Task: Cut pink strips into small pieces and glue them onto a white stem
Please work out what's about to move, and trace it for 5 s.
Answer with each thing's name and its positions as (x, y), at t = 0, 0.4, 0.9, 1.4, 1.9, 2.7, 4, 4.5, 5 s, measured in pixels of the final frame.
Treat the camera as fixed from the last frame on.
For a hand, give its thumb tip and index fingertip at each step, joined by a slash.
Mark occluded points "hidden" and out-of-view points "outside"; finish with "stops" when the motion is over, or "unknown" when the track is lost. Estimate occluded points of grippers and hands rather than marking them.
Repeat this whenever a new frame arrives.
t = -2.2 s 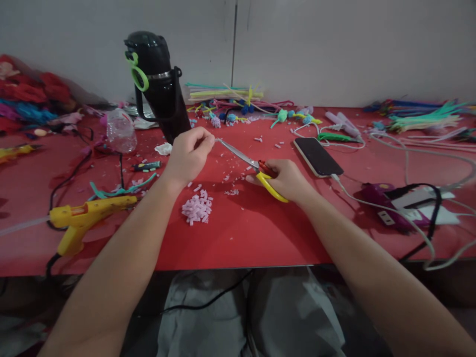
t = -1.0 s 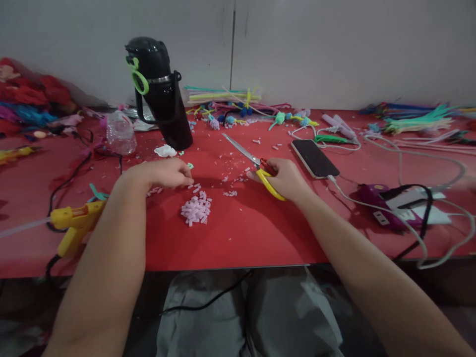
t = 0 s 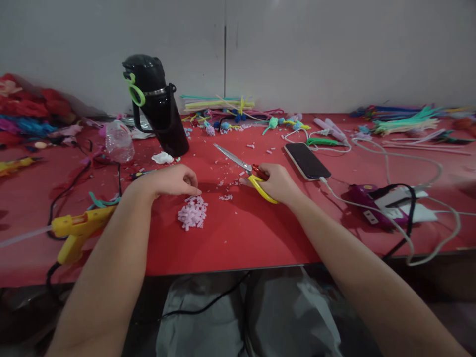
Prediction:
scissors with yellow and red handles: (249, 169) (249, 169) (249, 170) (250, 168) (247, 174) (262, 152) (262, 156) stops
short pink strip: hidden hidden hidden hidden (249, 141) (231, 158) (239, 178) (239, 179) (222, 167)
left hand: (220, 190)/(215, 188) (224, 180)/(213, 180) (224, 188)/(212, 184) (223, 141)/(218, 150) (266, 141)/(267, 138) (253, 154)/(247, 153) (254, 173)/(252, 172) (256, 174)/(256, 176) (239, 163)/(239, 166)
right hand: (259, 177)/(283, 177) (260, 179)/(283, 177) (260, 180)/(284, 178) (264, 175)/(280, 176) (263, 180)/(277, 176) (266, 160)/(278, 165) (260, 171)/(276, 170) (258, 172)/(275, 170) (264, 168)/(283, 170)

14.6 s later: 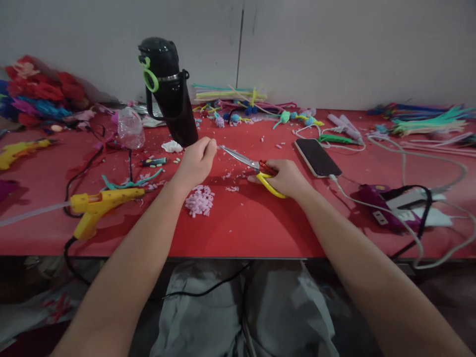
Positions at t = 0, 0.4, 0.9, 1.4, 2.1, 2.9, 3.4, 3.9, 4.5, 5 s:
scissors with yellow and red handles: (257, 166) (258, 164) (257, 165) (257, 164) (257, 166) (255, 163) (249, 166) (249, 164) (268, 148) (270, 148)
short pink strip: hidden hidden hidden hidden hidden hidden hidden (262, 128) (243, 162) (247, 167)
left hand: (236, 138)/(229, 153) (236, 138)/(230, 153) (237, 139)/(232, 153) (236, 143)/(234, 149) (237, 143)/(235, 150) (227, 159)/(207, 165) (277, 133)/(277, 133) (284, 125)/(279, 127) (260, 156)/(260, 160) (260, 162)/(265, 165)
right hand: (267, 175)/(290, 174) (267, 174)/(290, 174) (267, 175)/(290, 174) (267, 174)/(289, 174) (267, 175)/(290, 175) (269, 172)/(290, 173) (264, 172)/(279, 172) (262, 172)/(277, 171) (271, 157)/(285, 161) (271, 158)/(284, 162)

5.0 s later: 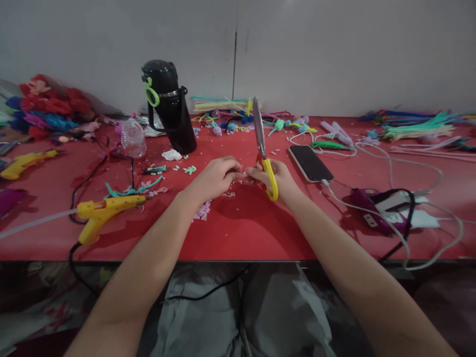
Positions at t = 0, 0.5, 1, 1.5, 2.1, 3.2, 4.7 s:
scissors with yellow and red handles: (265, 156) (267, 156) (265, 157) (259, 167) (255, 172) stops
short pink strip: (244, 174) (244, 173) (244, 174) (216, 155) stops
left hand: (256, 169)/(261, 172) (260, 169)/(258, 169) (262, 173)/(263, 175) (234, 152)/(231, 158) stops
right hand: (265, 166)/(278, 168) (266, 167)/(280, 168) (263, 170)/(280, 170) (268, 175)/(291, 176) (266, 181)/(289, 180) stops

